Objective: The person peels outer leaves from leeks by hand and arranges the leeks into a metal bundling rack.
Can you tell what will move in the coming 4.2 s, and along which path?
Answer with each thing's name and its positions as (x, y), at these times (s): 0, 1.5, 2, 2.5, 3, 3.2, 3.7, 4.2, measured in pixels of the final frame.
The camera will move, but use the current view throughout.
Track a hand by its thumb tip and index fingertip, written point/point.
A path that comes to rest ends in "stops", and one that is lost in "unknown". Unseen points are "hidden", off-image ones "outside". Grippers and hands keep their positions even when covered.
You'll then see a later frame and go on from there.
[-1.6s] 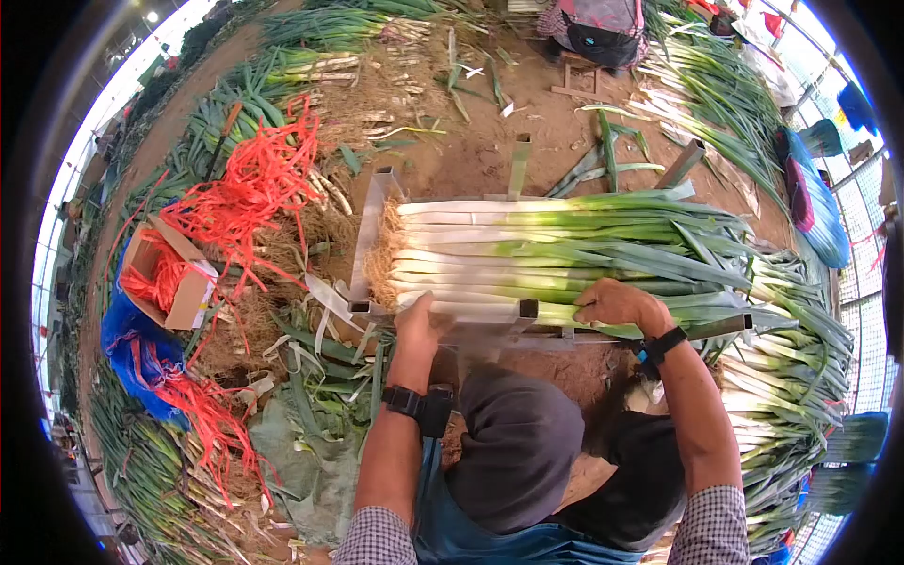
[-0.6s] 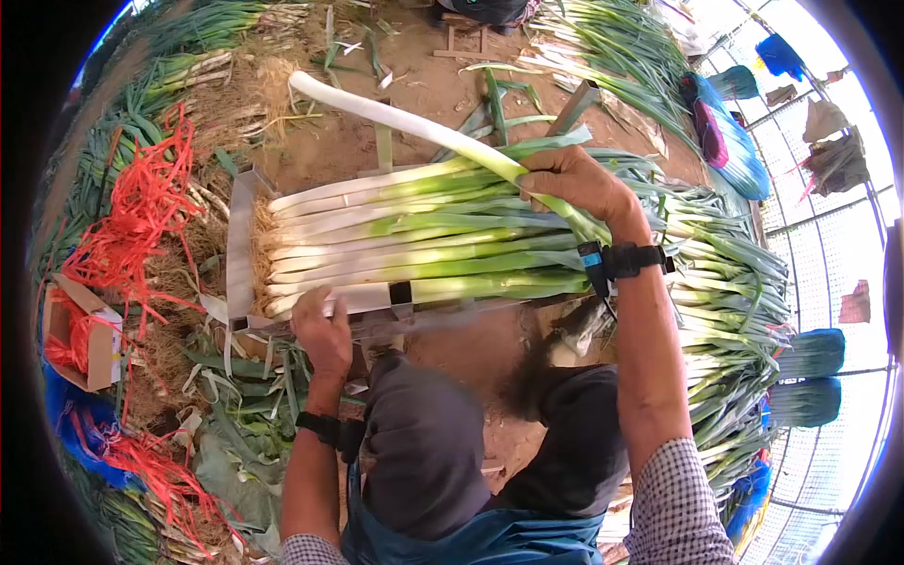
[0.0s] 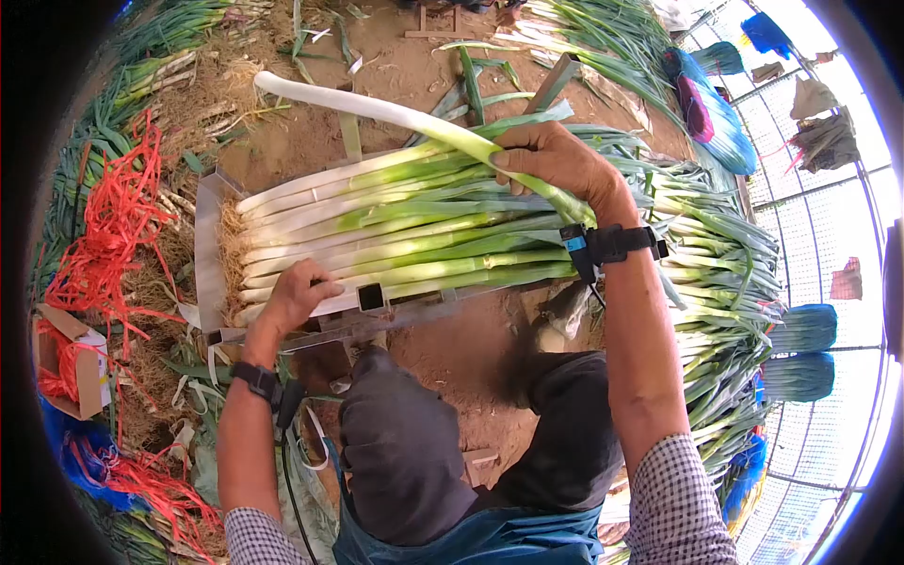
long leek with curved white stem: (459, 138) (449, 182) (449, 182) (449, 182) (456, 182) (441, 171) (397, 258) hidden
left hand: (339, 293)/(328, 287) (351, 305)/(342, 288) (354, 314)/(351, 301) (348, 309)/(336, 289) (349, 307)/(336, 285) (345, 306)/(334, 292) (343, 307)/(323, 304) (316, 318)/(299, 299)
right hand: (495, 161)/(490, 166) (512, 266)/(510, 260) (516, 250)/(510, 248) (471, 275)/(470, 273) (507, 210)/(510, 188) (515, 204)/(511, 183) (473, 269)/(458, 245) (466, 281)/(452, 264)

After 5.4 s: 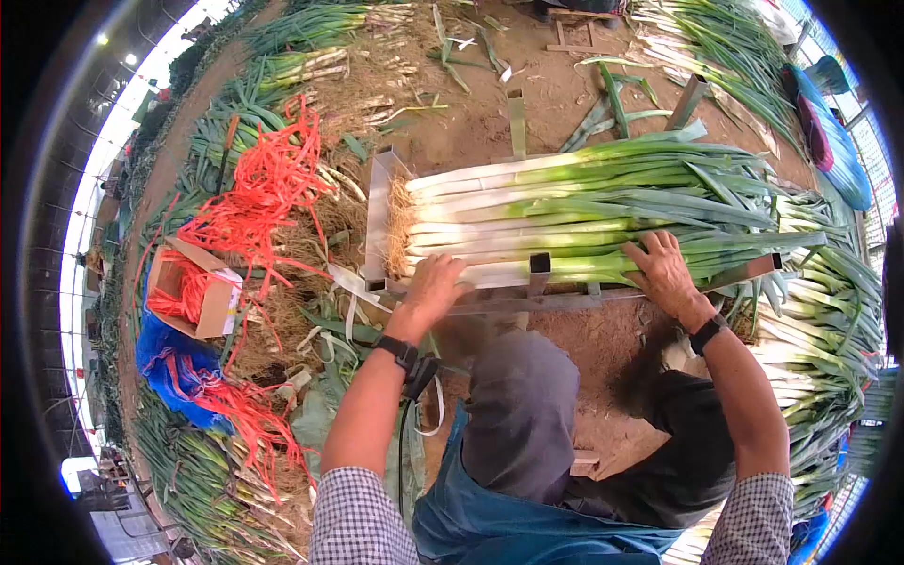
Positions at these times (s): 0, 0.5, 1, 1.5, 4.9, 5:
right hand: (630, 276)/(626, 246) (640, 272)/(630, 251) (622, 212)/(634, 212) (599, 247)/(605, 244) (769, 399)/(765, 407) (765, 400)/(764, 407)

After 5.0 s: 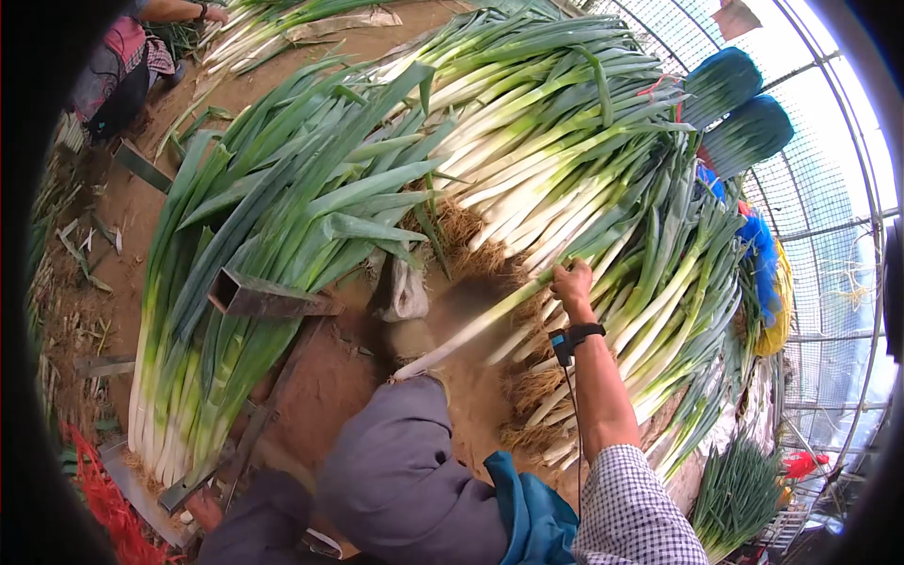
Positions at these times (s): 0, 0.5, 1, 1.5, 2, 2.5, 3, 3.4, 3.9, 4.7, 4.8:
slender leek with small root end: (523, 294) (497, 299) (467, 298) (474, 296) (584, 250) (137, 188) (163, 443) hidden hidden hidden hidden
left hand: (203, 487)/(188, 478) (206, 491)/(191, 482) (209, 495)/(195, 488) (211, 493)/(197, 487) (207, 491)/(194, 482) (203, 490)/(199, 483) (202, 496)/(189, 480) (195, 494)/(174, 484) (175, 483)/(176, 474) outside outside
right hand: (553, 261)/(558, 268) (537, 283)/(541, 281) (432, 315)/(437, 315) (467, 341)/(467, 342) (603, 232)/(596, 233) (171, 99)/(183, 97) (161, 411)/(156, 394) (184, 409)/(172, 396) (191, 413)/(183, 392) stops

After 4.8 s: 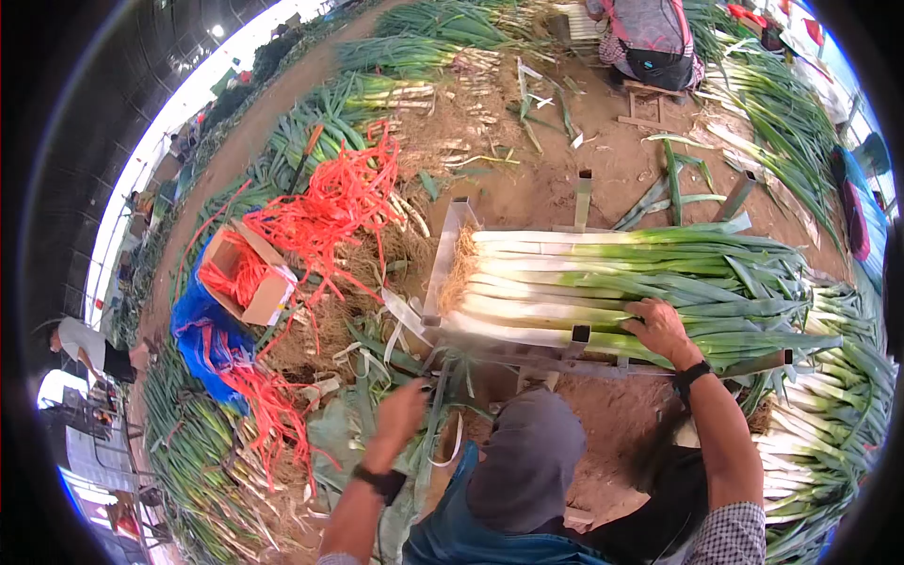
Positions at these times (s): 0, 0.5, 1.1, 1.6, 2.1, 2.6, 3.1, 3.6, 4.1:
left hand: (423, 398)/(421, 385) (539, 319)/(530, 306) (516, 348)/(513, 315) (510, 347)/(512, 314) (521, 349)/(515, 315) (532, 343)/(534, 322) (534, 341)/(525, 320) (535, 319)/(517, 318) (523, 321)/(505, 320)
right hand: (625, 325)/(627, 312) (627, 327)/(628, 314) (621, 331)/(623, 326) (635, 329)/(640, 331) (639, 327)/(642, 321) (643, 341)/(656, 334) (637, 356)/(650, 326) (633, 355)/(646, 312) (630, 353)/(633, 324)

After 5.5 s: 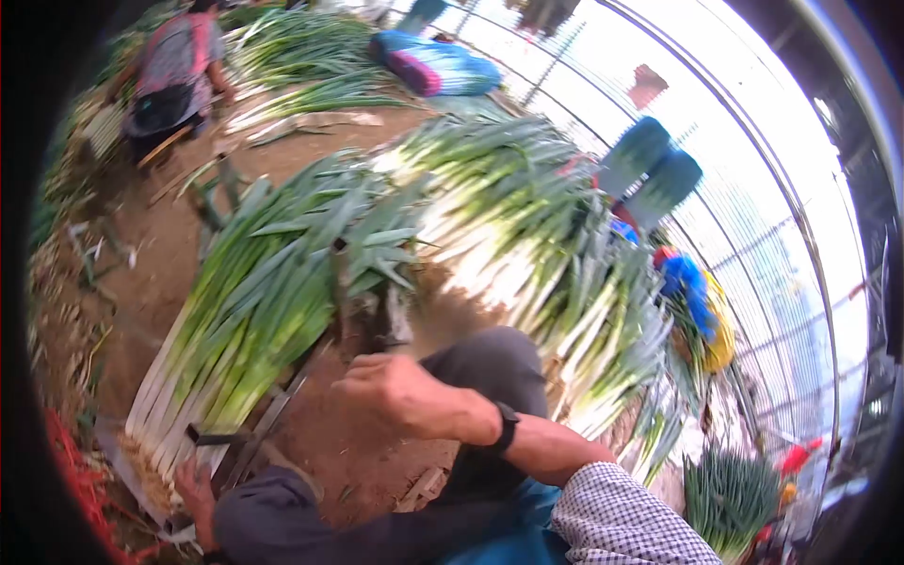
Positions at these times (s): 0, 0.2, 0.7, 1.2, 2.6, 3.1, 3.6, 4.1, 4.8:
leek with long drooping green leaves: hidden hidden (592, 334) (586, 334) (539, 168) (255, 184) (207, 319) (224, 323) (171, 334)
leek with thick white stem: hidden hidden (579, 327) (576, 327) (545, 151) (197, 190) (134, 335) (158, 438) (158, 438)
left hand: (204, 471)/(191, 458) (197, 467)/(186, 458) (197, 456)/(186, 451) (201, 453)/(191, 452) (211, 468)/(198, 462) (212, 473)/(188, 459) (216, 470)/(194, 457) (214, 471)/(189, 455) (160, 455)/(140, 445)
right hand: (368, 420)/(347, 398) (559, 309)/(557, 293) (576, 353)/(583, 358) (565, 353)/(580, 355) (514, 172)/(532, 137) (210, 196)/(197, 191) (191, 376)/(188, 387) (235, 327)/(226, 319) (238, 281)/(242, 293)

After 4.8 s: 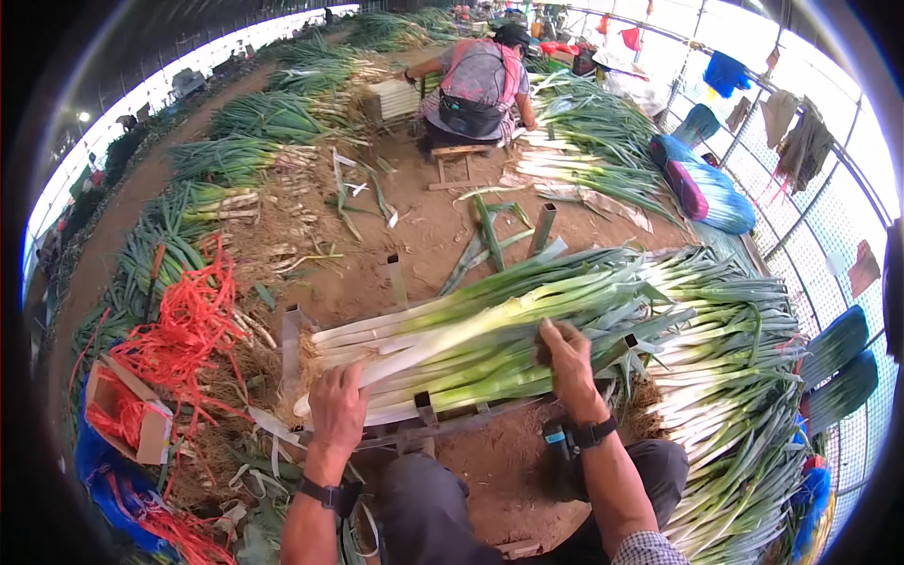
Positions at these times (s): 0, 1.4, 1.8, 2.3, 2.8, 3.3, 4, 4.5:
leek with long drooping green leaves: (473, 325) (325, 377) (309, 403) (355, 412) (335, 438) (350, 440) (335, 452) (364, 457)
left hand: (369, 389)/(359, 371) (346, 511)/(355, 512) (338, 536)/(340, 522) (353, 518)/(333, 500) (322, 511)/(352, 511) (329, 509)/(344, 504) (322, 505)/(345, 501) (331, 498)/(330, 491)
right hand: (545, 322)/(538, 330) (310, 440)/(319, 435) (296, 534)/(290, 522) (344, 508)/(337, 492) (359, 508)/(346, 500) (361, 506)/(347, 492) (359, 504)/(338, 491) (334, 419)/(331, 432)

